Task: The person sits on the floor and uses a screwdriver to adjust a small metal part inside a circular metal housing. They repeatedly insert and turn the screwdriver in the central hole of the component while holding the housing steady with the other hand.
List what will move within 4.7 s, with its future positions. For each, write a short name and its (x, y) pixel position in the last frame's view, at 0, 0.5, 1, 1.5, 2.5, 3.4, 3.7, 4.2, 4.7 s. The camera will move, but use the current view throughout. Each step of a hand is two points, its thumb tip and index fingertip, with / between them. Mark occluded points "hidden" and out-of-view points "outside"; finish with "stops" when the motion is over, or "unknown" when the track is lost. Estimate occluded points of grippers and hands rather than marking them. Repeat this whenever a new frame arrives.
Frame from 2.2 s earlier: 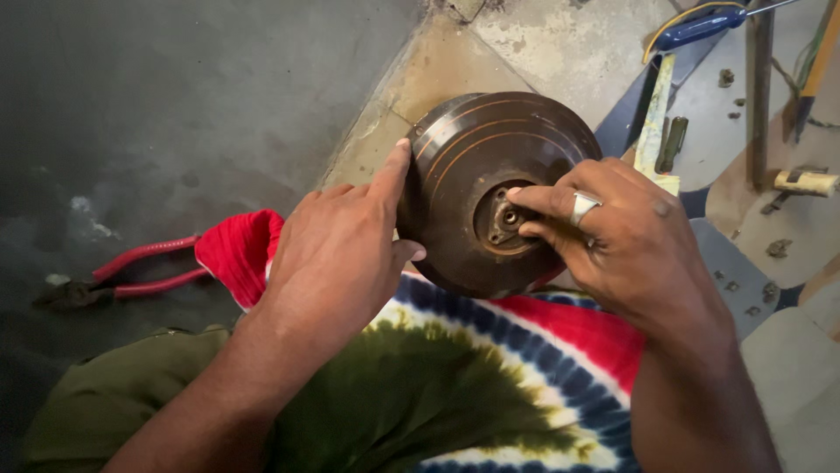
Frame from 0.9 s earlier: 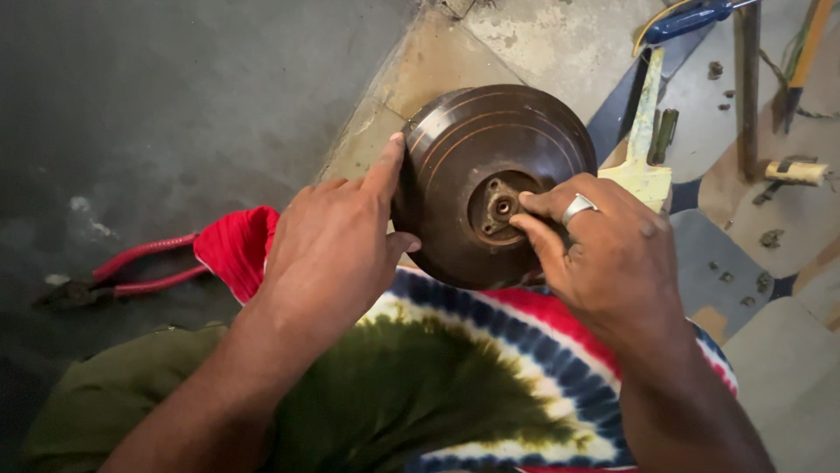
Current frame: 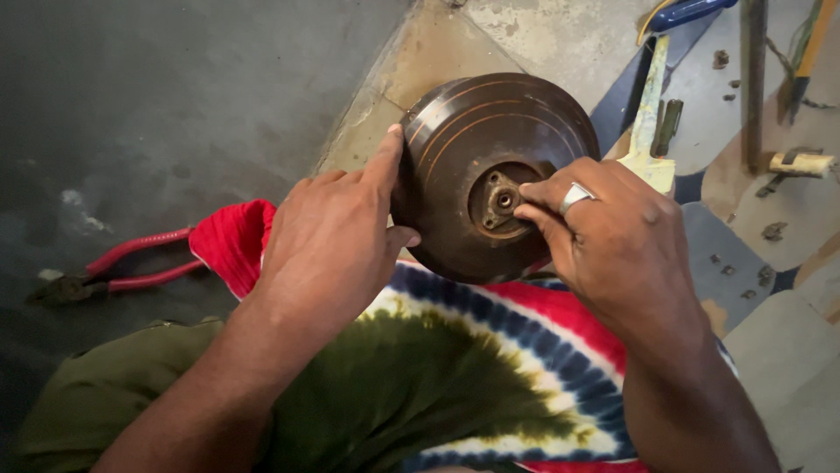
triangular metal plate: (504, 201) (504, 198) (510, 185) stops
left hand: (413, 240)/(388, 128) (412, 235)/(395, 124) (428, 187)/(405, 94) (427, 191)/(414, 96) (424, 206)/(418, 111) (428, 210)/(420, 119) (428, 204)/(422, 118) (428, 207)/(421, 121) (437, 201)/(432, 118)
right hand: (520, 215)/(526, 194) (523, 215)/(538, 196) (703, 142)/(727, 119) (759, 100)/(760, 85) (727, 71)/(746, 46) (707, 136)/(717, 135) (663, 159)/(684, 151) (731, 114)/(726, 108) (732, 89)/(742, 54)

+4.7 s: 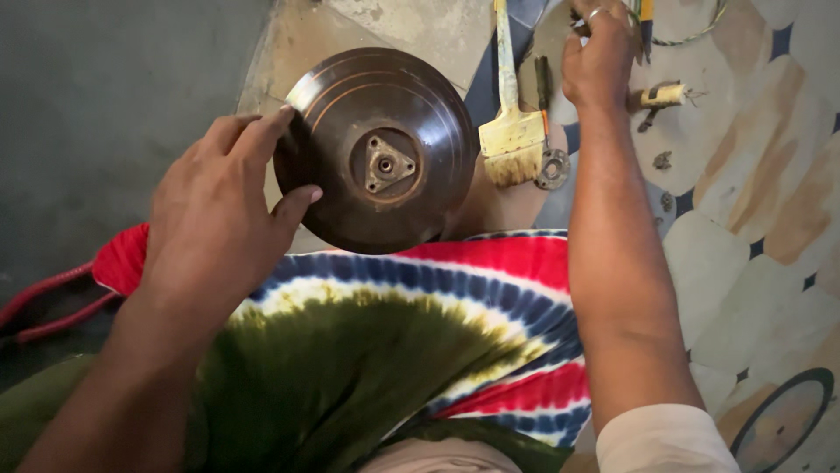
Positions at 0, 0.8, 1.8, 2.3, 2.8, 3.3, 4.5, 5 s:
round dark brown metal housing: (375, 150) (384, 149) (387, 137) (381, 137) (374, 141) (375, 141) (371, 145) (369, 146)
small screw: hidden hidden hidden hidden (402, 122) (382, 133) hidden (398, 132)
left hand: (313, 191)/(282, 111) (319, 192)/(286, 106) (321, 182)/(289, 99) (321, 183)/(283, 97) (341, 198)/(287, 103) (336, 201)/(295, 97) (332, 208)/(294, 106) (334, 212)/(294, 103)
right hand: (579, 38)/(576, 5) (574, 22)/(576, 12) (584, 3)/(601, 1) (526, 101)/(529, 83) (409, 132)/(410, 112) (395, 144)/(392, 124) (410, 126)/(407, 106) (407, 141)/(407, 123)

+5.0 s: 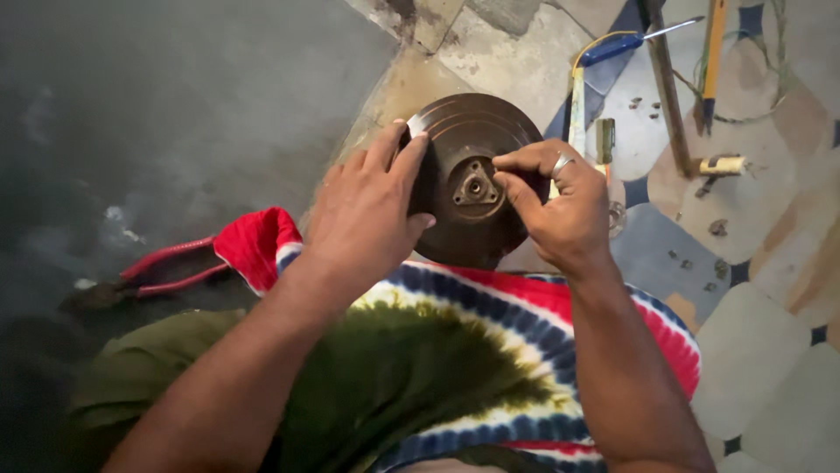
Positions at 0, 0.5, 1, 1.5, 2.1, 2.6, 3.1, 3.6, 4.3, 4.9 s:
small screw: (495, 169) (482, 172) (474, 172) (469, 171) (467, 168) (466, 165) (467, 166) hidden hidden hidden
left hand: (427, 226)/(420, 132) (426, 224)/(466, 192) (430, 226)/(465, 191) stops
right hand: (500, 178)/(505, 163) (493, 181)/(487, 161) (485, 181)/(478, 162) (478, 175)/(475, 161) (472, 175)/(480, 168) (472, 172)/(477, 162) (473, 172)/(476, 162) (469, 169)/(483, 169) stops

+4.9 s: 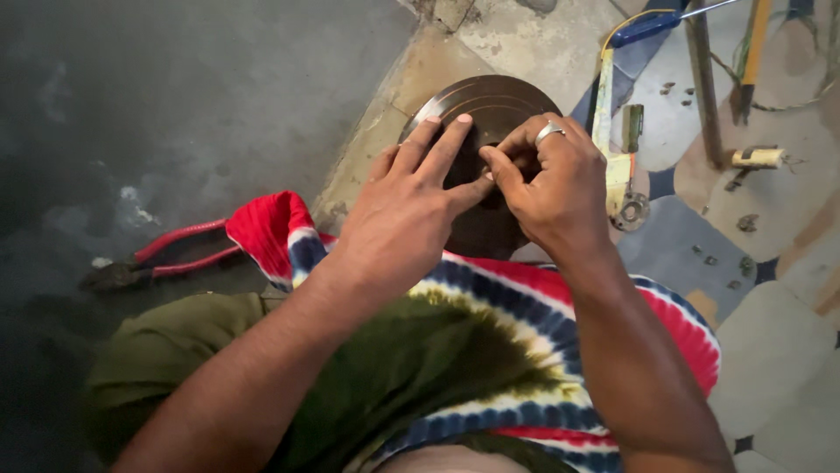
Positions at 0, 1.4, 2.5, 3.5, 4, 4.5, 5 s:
small tester screwdriver with orange shaft: (633, 134) (633, 134) (633, 134) (633, 134) (642, 110) (583, 146) (547, 148)
left hand: (440, 212)/(486, 176) (449, 207)/(490, 175) (445, 207)/(487, 174) (447, 209)/(487, 172) (446, 213)/(485, 164) (434, 214)/(476, 162) (437, 205)/(479, 154)
right hand: (487, 153)/(506, 155) (495, 157)/(501, 147) (495, 153)/(504, 147) (675, 103)/(682, 89) (634, 110)/(653, 104) (599, 154)/(613, 129) (556, 161)/(562, 136)

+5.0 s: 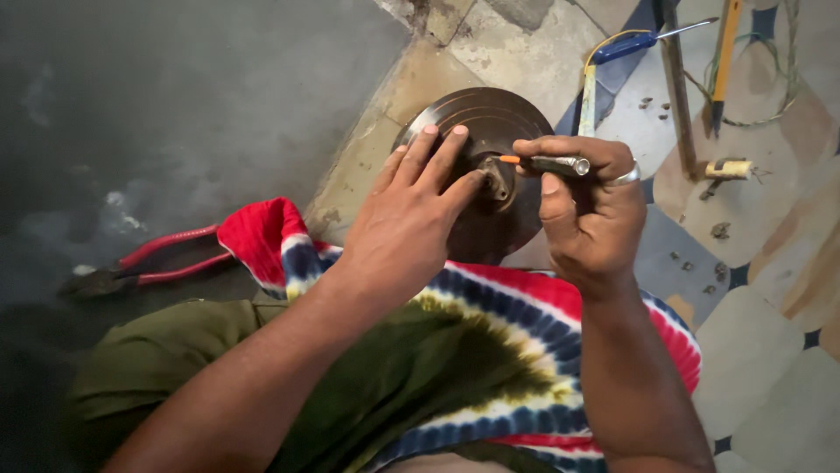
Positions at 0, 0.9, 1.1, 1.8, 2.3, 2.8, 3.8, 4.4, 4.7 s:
small tester screwdriver with orange shaft: (543, 163) (543, 173) (541, 171) (537, 159) (642, 154) (638, 152) (627, 147) stops
blue-handled screwdriver: (634, 45) (634, 45) (634, 45) (634, 45) (634, 45) (647, 32) (724, 191) (629, 199) (599, 216)
left hand: (436, 217)/(477, 168) (441, 214)/(478, 170) (441, 215)/(478, 169) (441, 221)/(481, 169) (459, 226)/(486, 174) (461, 224)/(489, 172) (458, 218)/(487, 171) (454, 215)/(490, 167) (461, 219)/(488, 169)
right hand: (553, 176)/(559, 152) (552, 183)/(554, 161) (549, 182)/(552, 160) (551, 168)/(588, 130) (638, 154)/(649, 135) (631, 75)/(633, 30) (745, 190)/(761, 169) (600, 195)/(667, 175) (573, 210)/(625, 183)

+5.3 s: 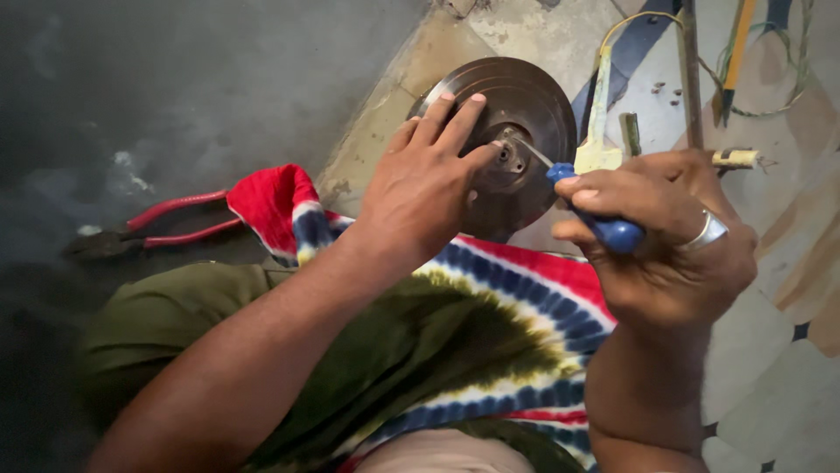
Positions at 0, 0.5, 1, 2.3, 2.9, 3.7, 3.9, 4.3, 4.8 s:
blue-handled screwdriver: (583, 197) (593, 205) (590, 224) (554, 260) (553, 261) (541, 259) (538, 259) (542, 259) (542, 239)
right hand: (548, 212)/(587, 190) (568, 219)/(603, 196) (564, 226)/(593, 203) (554, 242)/(569, 217) (558, 249)/(573, 224) (552, 250)/(564, 224) (551, 246)/(562, 223) (556, 248)/(570, 221) (565, 221)/(578, 199)

